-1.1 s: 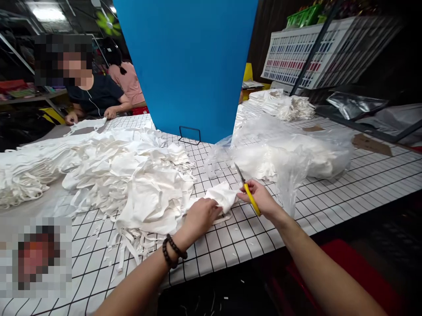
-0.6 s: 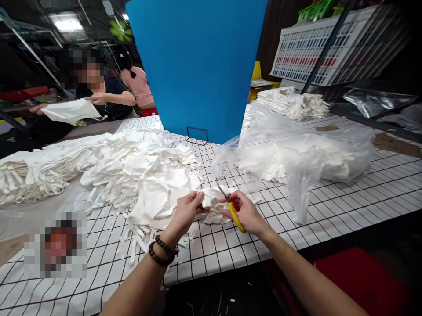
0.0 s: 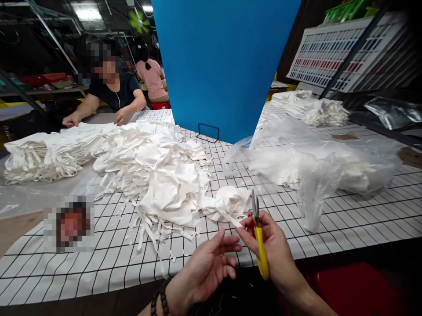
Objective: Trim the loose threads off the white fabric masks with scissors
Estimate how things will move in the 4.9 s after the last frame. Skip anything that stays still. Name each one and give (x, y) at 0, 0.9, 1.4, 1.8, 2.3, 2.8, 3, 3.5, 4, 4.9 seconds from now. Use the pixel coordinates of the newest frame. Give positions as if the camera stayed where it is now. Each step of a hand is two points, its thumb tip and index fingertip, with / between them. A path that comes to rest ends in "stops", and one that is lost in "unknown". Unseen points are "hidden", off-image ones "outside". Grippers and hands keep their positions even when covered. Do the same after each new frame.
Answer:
scissors with yellow and red handles: (258, 233) (260, 211) (277, 236) (267, 244) (265, 246) (265, 246) (281, 229) (252, 215) (293, 222) (253, 231)
white fabric mask: (228, 205) (232, 209) (234, 210) (234, 209) (232, 209) (233, 209) (233, 210) (212, 205) (210, 208) (216, 211)
left hand: (224, 227)/(238, 237) (234, 228)/(237, 233) (243, 226)/(242, 233) (243, 230)/(246, 235) (241, 232)/(246, 240) (242, 234)/(245, 243) (236, 229)/(237, 235) (192, 173)/(195, 175) (250, 233)/(256, 249) (226, 237)/(227, 235)
right hand: (236, 233)/(247, 224) (248, 209)/(254, 201) (259, 236)/(269, 229) (261, 247)/(269, 236) (257, 247)/(268, 240) (258, 247)/(271, 243) (266, 232)/(279, 231) (249, 219)/(251, 213) (273, 225)/(280, 215) unknown

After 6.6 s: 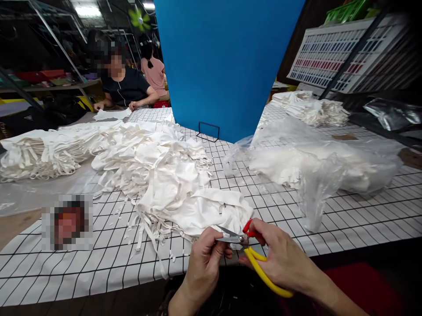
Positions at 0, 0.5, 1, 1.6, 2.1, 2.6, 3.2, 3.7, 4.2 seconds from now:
scissors with yellow and red handles: (251, 248) (252, 251) (254, 252) (276, 222) (285, 179) (267, 237) (261, 203) (270, 208) (244, 219)
white fabric mask: (217, 211) (216, 211) (217, 211) (184, 177) (175, 190) hidden hidden hidden hidden
white fabric mask: hidden hidden hidden hidden (287, 164) (236, 225) (221, 206) (222, 203) (218, 203)
left hand: (226, 240)/(233, 247) (226, 242)/(231, 252) (227, 242)/(231, 254) (163, 133)/(165, 136) (253, 202)/(249, 204) (239, 213)/(227, 218) (221, 175)/(215, 181) (259, 216)/(262, 224) (237, 224)/(239, 228)
right hand: (246, 256)/(251, 241) (246, 256)/(256, 247) (246, 257)/(258, 249) (269, 220)/(277, 219) (290, 181)/(287, 177) (262, 237)/(263, 231) (259, 206)/(260, 202) (255, 213)/(262, 210) (235, 221)/(243, 212)

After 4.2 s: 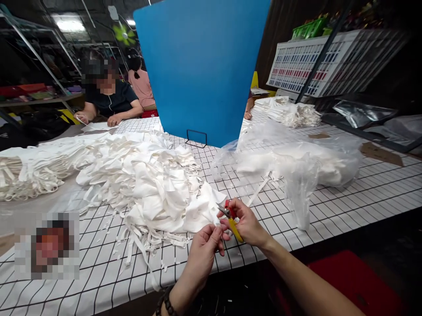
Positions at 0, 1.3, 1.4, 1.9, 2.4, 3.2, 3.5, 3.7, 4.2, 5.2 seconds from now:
scissors with yellow and red handles: (230, 219) (243, 231) (241, 233) (241, 235) (243, 236) (247, 217) (243, 240) (243, 222) (221, 218) (237, 240)
left hand: (223, 225)/(227, 229) (214, 222)/(218, 228) (216, 224)/(220, 230) (219, 227)/(224, 234) (220, 228)/(226, 236) (241, 232)/(251, 245) (233, 228)/(238, 236) (218, 226)/(225, 227) (205, 231)/(212, 233) (213, 233)/(220, 239)
right hand: (222, 223)/(229, 213) (237, 239)/(243, 225) (237, 241)/(243, 226) (236, 237)/(243, 229) (235, 239)/(245, 233) (244, 220)/(246, 213) (238, 241)/(240, 231) (233, 223)/(239, 215) (212, 220)/(220, 211) (231, 244)/(239, 232)

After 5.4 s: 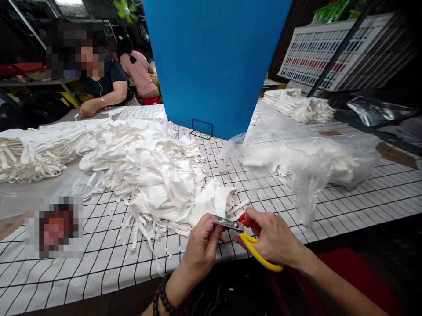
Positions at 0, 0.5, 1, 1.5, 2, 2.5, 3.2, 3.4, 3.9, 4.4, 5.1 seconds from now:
scissors with yellow and red handles: (245, 233) (247, 233) (272, 206) (302, 169) (319, 164) (263, 204) (286, 224) (277, 231) (232, 227) (233, 221) (248, 242)
white fabric mask: (212, 200) (213, 200) (208, 201) (198, 192) hidden hidden hidden hidden hidden hidden hidden
white fabric mask: hidden hidden hidden hidden (272, 145) (227, 204) (231, 206) (228, 204) (207, 198) stops
left hand: (222, 225)/(228, 233) (224, 223)/(230, 229) (189, 178)/(193, 182) (285, 182)/(282, 173) (266, 159)/(267, 160) (197, 191)/(205, 184) (266, 222)/(273, 225) (254, 224)/(264, 223) (224, 240)/(230, 245) (215, 229)/(219, 232) (221, 236)/(226, 239)
right hand: (239, 236)/(251, 229) (238, 238)/(253, 231) (259, 205)/(267, 205) (299, 171)/(308, 165) (311, 166)/(320, 160) (260, 210)/(261, 202) (270, 226)/(278, 216) (259, 231)/(268, 225) (229, 237)/(229, 222) (221, 222)/(230, 212) (241, 250)/(248, 234)

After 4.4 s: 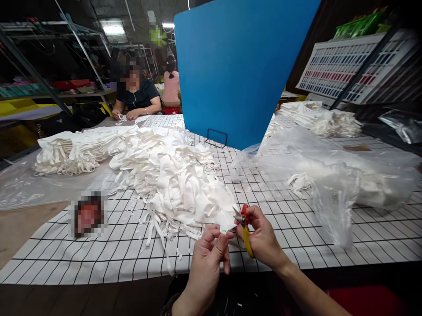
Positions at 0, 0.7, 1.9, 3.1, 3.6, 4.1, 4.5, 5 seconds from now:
scissors with yellow and red handles: (245, 228) (259, 252) (264, 221) (232, 221) (235, 184) (249, 202) (229, 205) (249, 186)
white fabric mask: (220, 205) (221, 205) (222, 209) (202, 192) (201, 189) (202, 206) (200, 220) (199, 185)
left hand: (226, 232)/(230, 236) (232, 240)/(237, 245) (232, 251)/(237, 262) (172, 168)/(174, 166) (172, 153)/(176, 151) (160, 196)/(160, 193) (165, 206)/(166, 205) (171, 135)/(171, 140)
right hand: (233, 228)/(242, 219) (251, 258)/(259, 244) (248, 227)/(259, 221) (232, 225)/(235, 220) (226, 190)/(233, 181) (240, 206)/(245, 197) (223, 210)/(226, 202) (241, 187)/(249, 183)

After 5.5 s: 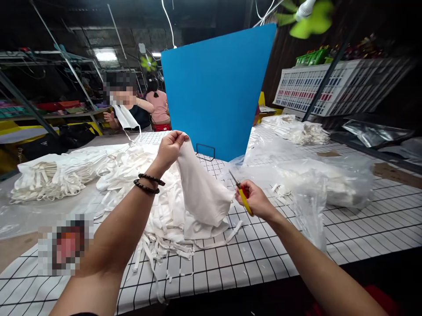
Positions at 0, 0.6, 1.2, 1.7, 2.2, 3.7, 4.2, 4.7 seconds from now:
scissors with yellow and red handles: (241, 193) (239, 171) (220, 246) (243, 233) (223, 216) (242, 237) (239, 240) (240, 243)
white fabric mask: (201, 189) (207, 199) (210, 207) (208, 206) (204, 210) (210, 206) stops
left hand: (187, 133)/(187, 139) (186, 195)/(182, 197) (223, 218)/(226, 223) (209, 210)/(217, 211) (214, 233)/(221, 235) (221, 227)/(223, 232) (221, 229)/(224, 237) (221, 230)/(224, 237)
right hand: (235, 196)/(240, 191) (231, 171)/(239, 166) (231, 242)/(225, 242) (233, 230)/(237, 223) (215, 220)/(221, 213) (236, 246)/(245, 232) (232, 244)/(242, 235) (231, 246)/(244, 239)

